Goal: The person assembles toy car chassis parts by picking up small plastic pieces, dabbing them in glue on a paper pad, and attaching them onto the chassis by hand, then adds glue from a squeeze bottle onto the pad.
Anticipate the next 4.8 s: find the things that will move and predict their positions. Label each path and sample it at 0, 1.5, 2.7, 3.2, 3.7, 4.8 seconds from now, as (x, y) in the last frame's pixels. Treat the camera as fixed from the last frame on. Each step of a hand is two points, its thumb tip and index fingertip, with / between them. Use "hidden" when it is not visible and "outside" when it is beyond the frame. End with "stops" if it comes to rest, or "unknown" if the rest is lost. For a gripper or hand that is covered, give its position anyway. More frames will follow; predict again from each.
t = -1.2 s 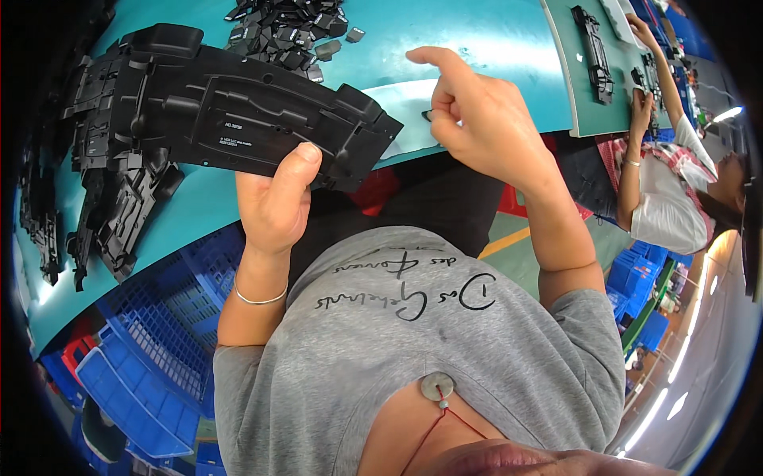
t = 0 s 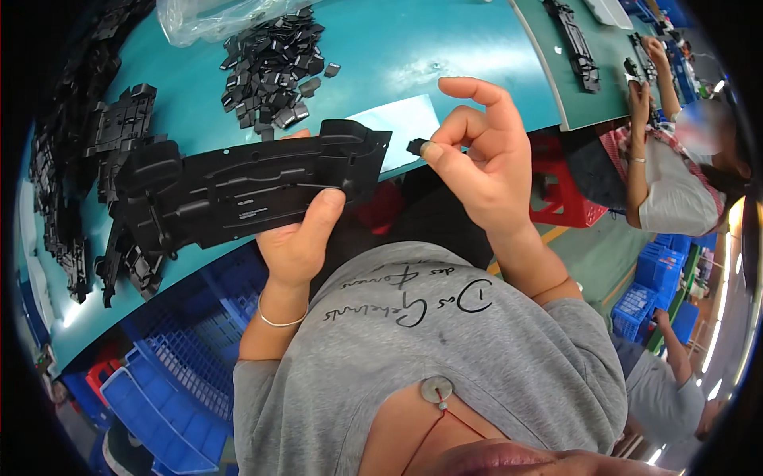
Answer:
black toy car chassis: (253, 188) (299, 247) (279, 223) (223, 179) (224, 178) hidden
small black plastic piece: (417, 146) (391, 148) hidden hidden hidden hidden
translucent glue squeeze bottle: hidden hidden outside outside (521, 109) (522, 140)
left hand: (335, 194)/(300, 137) (377, 199)/(360, 152) (374, 194)/(363, 153) (277, 184)/(242, 137) (275, 181)/(238, 134) unknown
right hand: (434, 147)/(442, 89) (406, 146)/(417, 87) (400, 144)/(400, 95) outside (526, 127)/(514, 90) (529, 160)/(514, 138)

